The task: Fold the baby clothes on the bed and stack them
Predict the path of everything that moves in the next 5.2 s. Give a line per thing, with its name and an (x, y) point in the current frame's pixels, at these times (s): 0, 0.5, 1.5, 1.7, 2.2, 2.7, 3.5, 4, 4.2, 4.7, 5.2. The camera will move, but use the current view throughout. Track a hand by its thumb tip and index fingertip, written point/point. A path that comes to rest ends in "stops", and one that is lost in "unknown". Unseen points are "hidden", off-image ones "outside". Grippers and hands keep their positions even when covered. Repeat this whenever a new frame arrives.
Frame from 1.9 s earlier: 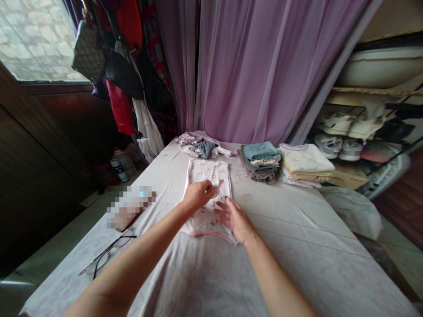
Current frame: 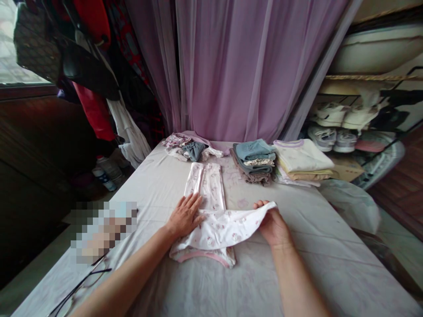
white printed baby top with pink collar: (206, 214) (204, 214) (205, 214) (206, 213) (206, 213) (206, 215) (211, 217) (212, 218) (210, 215) (202, 202) (200, 224)
left hand: (204, 216)/(202, 198) (203, 229)/(201, 209) (188, 221)/(193, 203) (188, 224)/(194, 213) (202, 232)/(202, 208) (202, 228)/(202, 210) (196, 219)/(200, 209) (197, 216)/(202, 206) (211, 212)/(214, 200) (213, 213)/(217, 200) (179, 201)/(192, 208)
right hand: (268, 206)/(266, 202) (255, 183)/(258, 180) (202, 164)/(203, 165) (199, 166)/(201, 164) (192, 171)/(189, 172) (192, 170)/(189, 168) (200, 168)/(200, 163) (203, 171)/(207, 167) (203, 171)/(206, 167) (198, 167)/(200, 166) (202, 222)/(199, 223)

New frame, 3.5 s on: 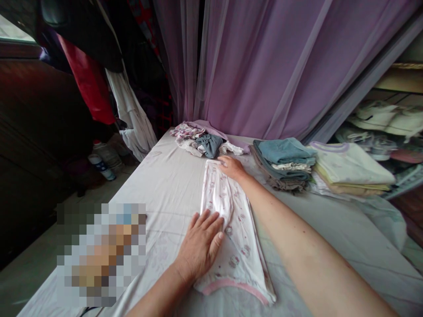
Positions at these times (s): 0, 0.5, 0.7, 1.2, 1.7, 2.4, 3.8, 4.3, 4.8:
white printed baby top with pink collar: (230, 225) (229, 225) (227, 222) (229, 214) (230, 245) (231, 240) (227, 240) (259, 163) (242, 214)
left hand: (222, 236)/(224, 220) (225, 233)/(227, 217) (242, 229)/(240, 210) (243, 228)/(243, 210) (205, 215)/(216, 220) (204, 249)/(200, 214) (206, 208)/(206, 203) (226, 179)/(238, 170) (231, 210)/(230, 195)
right hand: (218, 166)/(216, 160) (220, 170)/(223, 166) (220, 170)/(223, 165) (224, 169)/(225, 167) (233, 243)/(227, 242) (226, 287)/(224, 277) (247, 214)/(246, 212) (298, 189)/(280, 177) (258, 218)/(250, 205)

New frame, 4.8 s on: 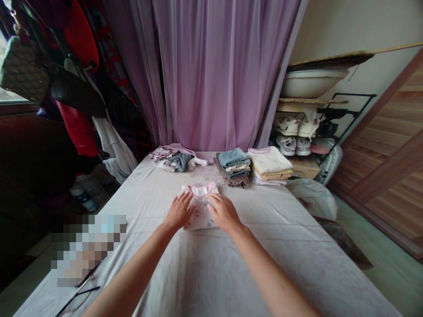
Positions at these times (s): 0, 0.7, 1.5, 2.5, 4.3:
white printed baby top with pink collar: (201, 207) (201, 208) (202, 207) (211, 206) (270, 160)
left hand: (194, 206)/(194, 196) (190, 203)/(186, 194) (189, 203)/(186, 208) (204, 201)/(203, 203) (266, 163)/(252, 151)
right hand: (209, 206)/(206, 199) (212, 201)/(212, 193) (216, 208)/(221, 210) (228, 209)/(225, 205) (253, 210)/(246, 210)

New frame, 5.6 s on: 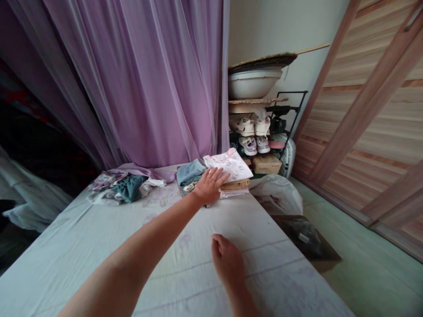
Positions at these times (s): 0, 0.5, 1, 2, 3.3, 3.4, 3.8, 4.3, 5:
teal ruffled baby shorts: (130, 187) (130, 187) (139, 198) (160, 226) (177, 251) (176, 250) (172, 252) (176, 254) (162, 260)
left hand: (218, 194)/(227, 175) (143, 201)/(142, 192) unknown
right hand: (216, 241)/(210, 241) (214, 242)/(211, 241) (214, 243)/(212, 241) (214, 243)/(212, 240) (205, 267)/(208, 248) (199, 269)/(206, 245) (184, 251)/(181, 243) (219, 260)/(212, 243) (171, 265)/(174, 245)

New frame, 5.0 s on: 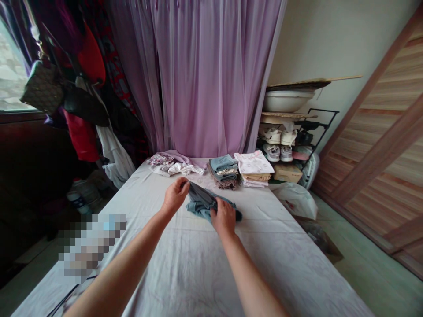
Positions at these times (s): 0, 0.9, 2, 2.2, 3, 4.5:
teal ruffled baby shorts: (208, 205) (199, 206) (202, 196) (198, 198) (197, 207) (206, 214)
left hand: (188, 184)/(187, 185) (197, 212)/(200, 209) (179, 165)/(185, 159) (178, 163)/(185, 158) (174, 231)/(176, 217) (188, 193)/(185, 189)
right hand: (213, 209)/(215, 199) (203, 204)/(204, 198) (231, 174)/(222, 169) (227, 170)/(221, 167) (220, 227)/(219, 226) (246, 196)/(247, 197)

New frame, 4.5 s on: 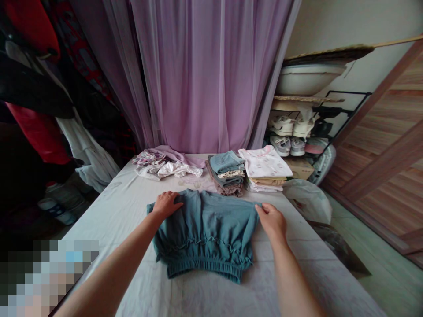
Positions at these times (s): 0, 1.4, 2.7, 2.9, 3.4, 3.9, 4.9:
left hand: (182, 203)/(179, 197) (190, 191)/(191, 184) (152, 204)/(148, 209) (141, 208)/(139, 208) (167, 204)/(166, 204) (164, 202)/(163, 200) (201, 236)/(204, 222)
right hand: (255, 205)/(256, 206) (264, 212)/(263, 210) (262, 213)/(260, 211) (262, 213)/(260, 212) (262, 213)/(260, 212) (261, 213)/(259, 212) (265, 211)/(267, 208)

